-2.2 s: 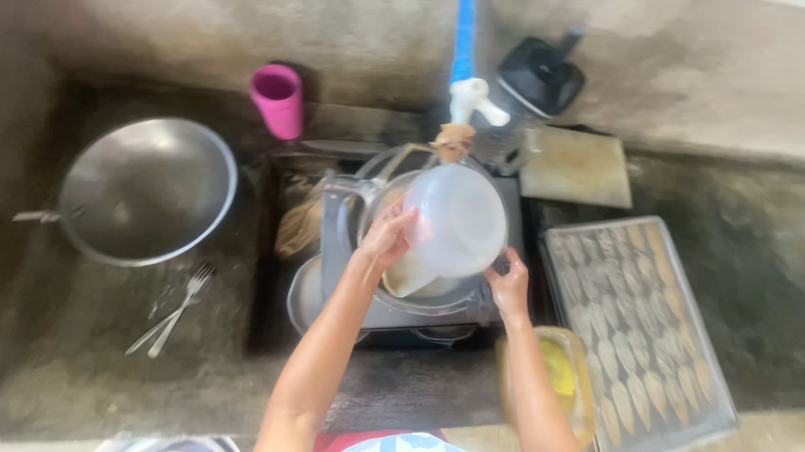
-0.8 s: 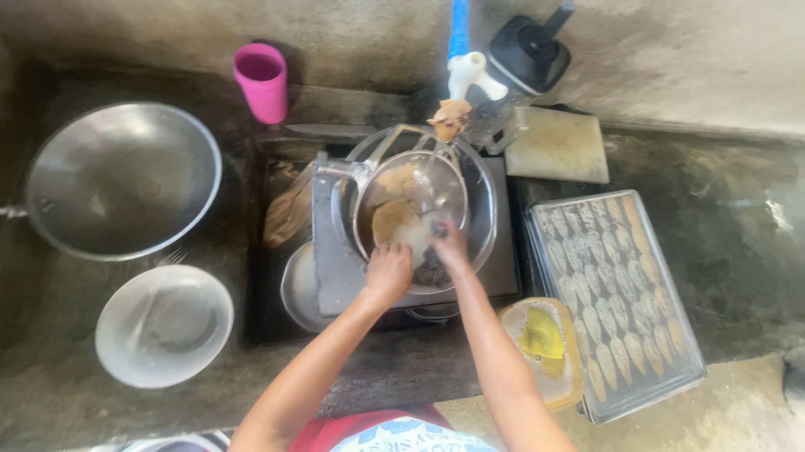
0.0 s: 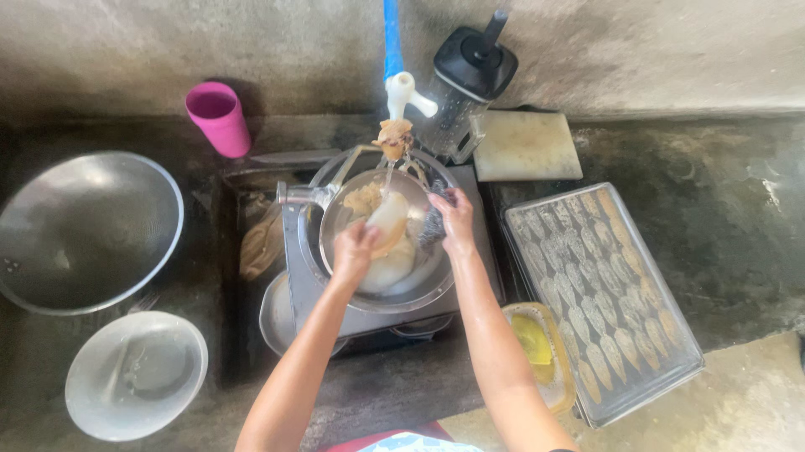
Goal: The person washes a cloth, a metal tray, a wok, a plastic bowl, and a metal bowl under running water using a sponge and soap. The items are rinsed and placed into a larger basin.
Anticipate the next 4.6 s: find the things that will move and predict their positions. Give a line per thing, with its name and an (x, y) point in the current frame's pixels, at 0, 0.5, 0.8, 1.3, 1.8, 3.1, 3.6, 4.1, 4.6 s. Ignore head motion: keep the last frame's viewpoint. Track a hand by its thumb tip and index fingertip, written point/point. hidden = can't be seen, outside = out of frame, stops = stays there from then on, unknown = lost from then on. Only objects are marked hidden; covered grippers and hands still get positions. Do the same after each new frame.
small steel mixing bowl: (381, 231) (381, 231) (385, 229) (371, 216) (371, 211) (392, 208) (379, 198) (387, 227) (383, 224)
dark gray scouring pad: (434, 221) (422, 257) (453, 268) (489, 252) (475, 212) (355, 222) (346, 221) (350, 202) (354, 179)
cream plastic dough scraper: (387, 223) (392, 235) (428, 240) (482, 230) hidden (416, 273) stops
left hand: (377, 232)/(376, 233) (403, 272)/(398, 254) (341, 233)/(329, 222) (310, 217)/(306, 210) (316, 237)/(311, 209) (347, 244)/(338, 211) (338, 243)/(327, 211) (342, 254)/(329, 203) (336, 215)/(339, 175)
right hand: (431, 195)/(438, 190) (413, 238)/(420, 237) (455, 237)/(459, 232) (495, 222)/(501, 212) (464, 196)/(490, 203) (375, 233)/(357, 219) (358, 236)/(348, 222) (370, 179)/(366, 149) (363, 176)/(356, 160)

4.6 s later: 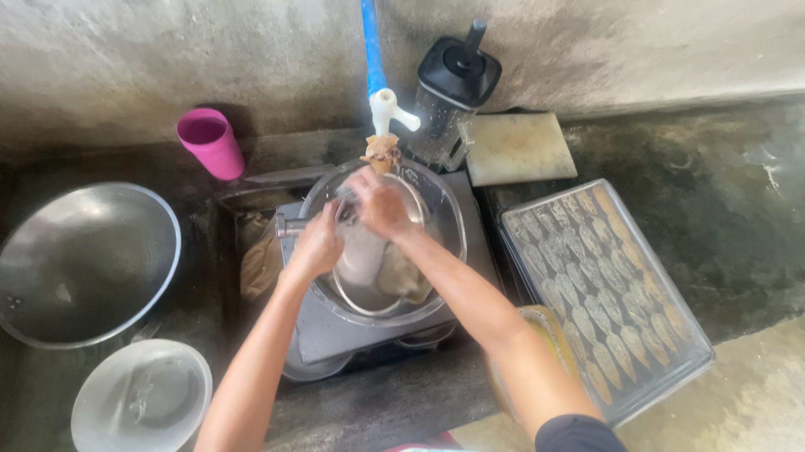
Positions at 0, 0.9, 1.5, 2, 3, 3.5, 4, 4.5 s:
small steel mixing bowl: (380, 245) (384, 251) (365, 230) (404, 213) (393, 235) (386, 237) (387, 241) (394, 233)
dark gray scouring pad: (348, 203) (394, 206) (387, 218) hidden hidden hidden hidden hidden
left hand: (334, 239)/(334, 200) (335, 273)/(328, 229) (319, 265)/(300, 227) (353, 244)/(361, 243) (337, 223)/(343, 222) (326, 231)/(340, 230) (328, 218)/(333, 227) (326, 226)/(341, 229)
right hand: (357, 200)/(349, 185) (402, 188)/(418, 174) (407, 227)/(387, 218) (454, 172)/(454, 144) (370, 213)/(369, 204) (365, 200)/(360, 192) (369, 181)/(371, 170) (340, 220)/(340, 217)

